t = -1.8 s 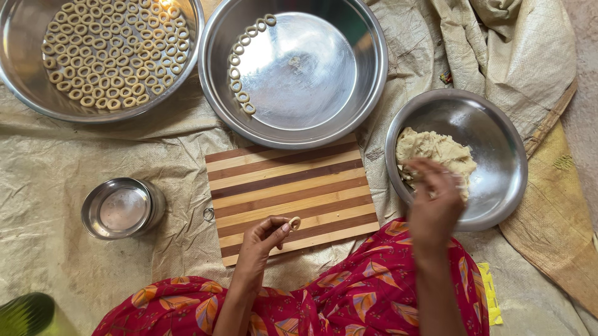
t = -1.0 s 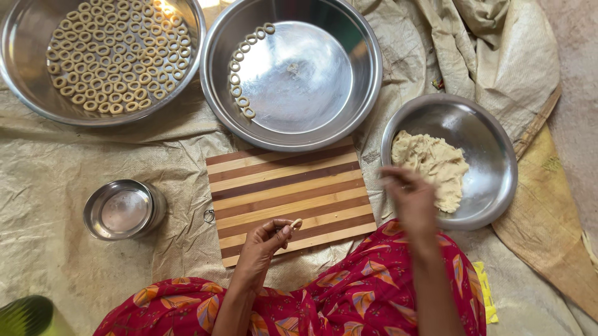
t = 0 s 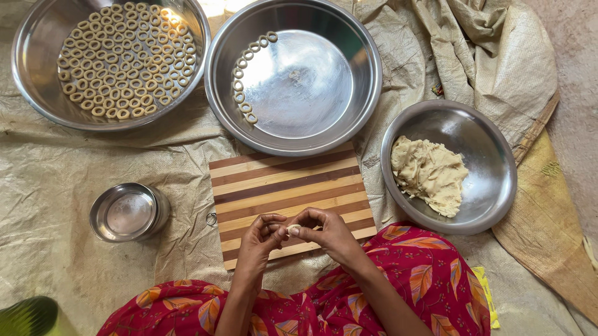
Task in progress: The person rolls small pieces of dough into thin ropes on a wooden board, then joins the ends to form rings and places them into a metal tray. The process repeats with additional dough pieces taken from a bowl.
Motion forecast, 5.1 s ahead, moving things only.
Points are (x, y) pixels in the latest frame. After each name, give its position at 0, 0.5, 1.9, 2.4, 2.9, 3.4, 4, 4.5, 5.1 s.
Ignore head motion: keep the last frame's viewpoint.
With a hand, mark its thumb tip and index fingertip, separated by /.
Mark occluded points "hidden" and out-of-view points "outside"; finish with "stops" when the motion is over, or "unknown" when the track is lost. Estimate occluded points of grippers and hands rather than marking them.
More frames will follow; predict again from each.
left hand: (285, 229)/(284, 221) (280, 228)/(281, 222) (352, 183)/(365, 166) (280, 225)/(284, 217) (280, 224)/(284, 216) (274, 218)/(276, 209) (284, 223)/(286, 222) stops
right hand: (292, 231)/(292, 229) (295, 225)/(293, 226) (315, 205)/(306, 198) (302, 223)/(294, 216) (300, 222)/(296, 217) (302, 219)/(298, 215) (302, 220)/(297, 215) (296, 227)/(293, 216) (298, 226)/(293, 217)

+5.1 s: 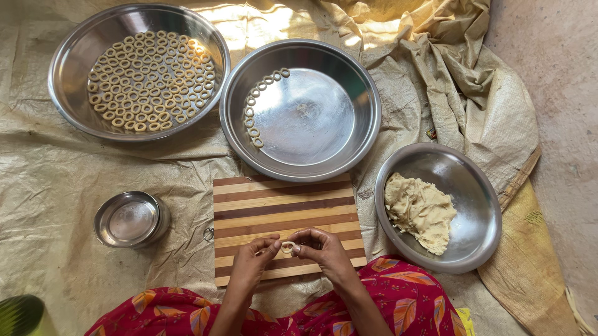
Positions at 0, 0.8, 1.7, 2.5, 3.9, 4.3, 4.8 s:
small dough ring: (288, 247) (291, 247) (293, 236) (273, 151) (273, 151) (280, 145) (280, 145)
left hand: (279, 244)/(283, 247) (288, 251)/(287, 251) (276, 229)/(279, 232) (260, 219)/(269, 219) stops
right hand: (296, 249)/(292, 239) (296, 246)/(292, 236) (297, 237)/(294, 230) (277, 150)/(271, 147) (275, 147)/(273, 143) (271, 184)/(269, 184) (331, 303)/(329, 296)

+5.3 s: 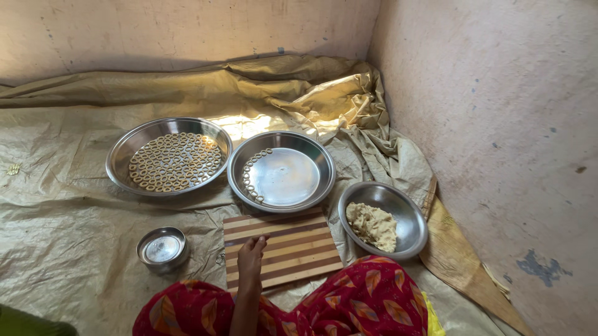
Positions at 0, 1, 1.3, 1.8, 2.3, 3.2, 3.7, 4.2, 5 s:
small piece of dough: hidden hidden hidden hidden hidden (370, 222) (338, 227) (290, 234) (288, 253)
left hand: (262, 237)/(268, 235) (265, 231)/(271, 230) (254, 231)/(260, 229) (255, 228)/(261, 226) (253, 228)/(258, 228) (259, 232)/(264, 232) (292, 232)/(302, 228) (280, 243)/(292, 231) (248, 260)/(281, 235)
right hand: outside/(331, 331) (388, 246)/(384, 247) (379, 210)/(380, 206) (381, 216)/(381, 214) (376, 220)/(377, 219) (368, 221)/(366, 220) (299, 267)/(299, 262) (283, 236)/(286, 229) (241, 294)/(229, 266)

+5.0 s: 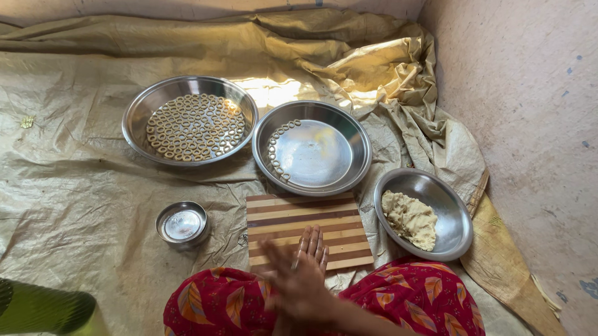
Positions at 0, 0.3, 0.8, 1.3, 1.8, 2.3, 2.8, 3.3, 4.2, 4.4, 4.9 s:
small piece of dough: (317, 255) (314, 261) hidden hidden hidden hidden hidden hidden (300, 266) (301, 268) (302, 271)
left hand: (270, 255)/(307, 231) (272, 252)/(314, 228) (274, 256)/(295, 231) (266, 253)/(301, 228) (273, 252)/(298, 229) (275, 252)/(310, 231) (271, 252)/(293, 227) (271, 250)/(297, 221) (269, 247)/(305, 226) (273, 249)/(295, 227) (275, 246)/(310, 228)
right hand: (264, 304)/(250, 266) (307, 207)/(290, 192) (273, 241)/(282, 217) (251, 275)/(255, 240) (268, 240)/(283, 195) (285, 209)/(297, 183) (276, 237)/(284, 212) (264, 269)/(269, 236) (288, 208)/(296, 184) (277, 230)/(283, 205) (287, 212)/(294, 186)

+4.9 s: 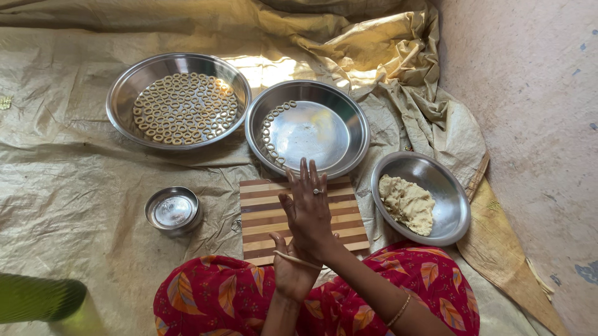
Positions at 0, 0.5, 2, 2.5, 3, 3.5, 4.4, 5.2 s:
small piece of dough: (298, 260) hidden (296, 259) (289, 259) (282, 257) (282, 261) (290, 256) (322, 236)
left hand: (271, 234)/(307, 215) (280, 234)/(308, 211) (268, 233)/(304, 212) (252, 241)/(282, 212) (244, 244)/(272, 213) (246, 245)/(274, 214) (259, 235)/(290, 209) (309, 247)/(314, 247)
right hand: (282, 200)/(289, 173) (260, 244)/(266, 210) (292, 207)/(285, 184) (325, 189)/(324, 159) (378, 240)/(345, 221) (399, 243)/(373, 225) (296, 269)/(297, 256) (338, 234)/(332, 233)

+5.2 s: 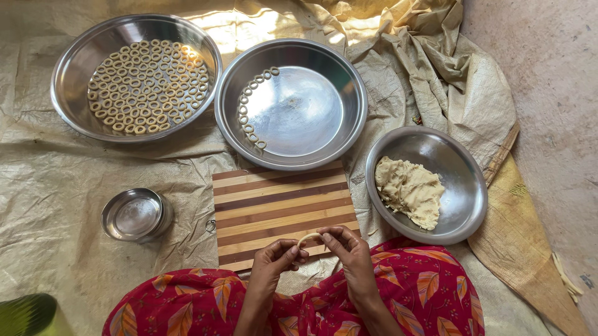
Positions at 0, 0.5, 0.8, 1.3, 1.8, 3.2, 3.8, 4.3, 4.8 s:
small piece of dough: (309, 236) (298, 244) (299, 243) (305, 242) stops
left hand: (295, 247)/(302, 246) (294, 246)/(295, 246) (298, 248)/(299, 244) (300, 252)/(304, 243) (303, 251)/(306, 243) (303, 247)/(300, 232) (305, 249)/(297, 233) (298, 243)/(294, 229) (304, 248)/(299, 233)
right hand: (326, 236)/(320, 233) (308, 250)/(308, 247) (309, 252)/(307, 244) (312, 247)/(316, 238) (312, 245)/(317, 235) (318, 241)/(314, 236) (315, 244)/(312, 239) stops

